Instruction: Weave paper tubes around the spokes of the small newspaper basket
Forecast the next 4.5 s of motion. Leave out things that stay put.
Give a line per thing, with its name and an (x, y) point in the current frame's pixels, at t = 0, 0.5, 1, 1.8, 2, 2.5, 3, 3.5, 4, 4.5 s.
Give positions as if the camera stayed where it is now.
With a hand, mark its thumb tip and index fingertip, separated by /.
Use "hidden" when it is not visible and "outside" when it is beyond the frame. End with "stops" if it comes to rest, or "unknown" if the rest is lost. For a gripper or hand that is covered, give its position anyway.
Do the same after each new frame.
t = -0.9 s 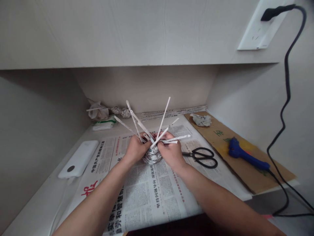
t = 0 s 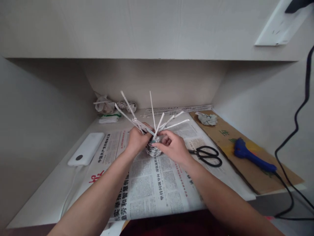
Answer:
small woven newspaper basket with spokes: (155, 146) (153, 148) (152, 150) (151, 150) (151, 149) (153, 146) (159, 143) (160, 143) (162, 140) (164, 141)
left hand: (151, 133)/(153, 131) (152, 134)/(154, 133) (151, 136)/(153, 135) (149, 135)/(151, 133) (149, 134)/(151, 134) (151, 134)/(152, 133) (152, 132)/(150, 128) (154, 133)/(155, 127) (157, 130)/(156, 126) (157, 130)/(157, 129)
right hand: (155, 143)/(158, 136) (152, 149)/(157, 146) (151, 150)/(154, 147) (149, 150)/(154, 147) (149, 151)/(153, 146) (152, 148)/(158, 144) (163, 132)/(161, 131) (165, 131)/(161, 130) (166, 130)/(164, 129) (166, 128)/(166, 129)

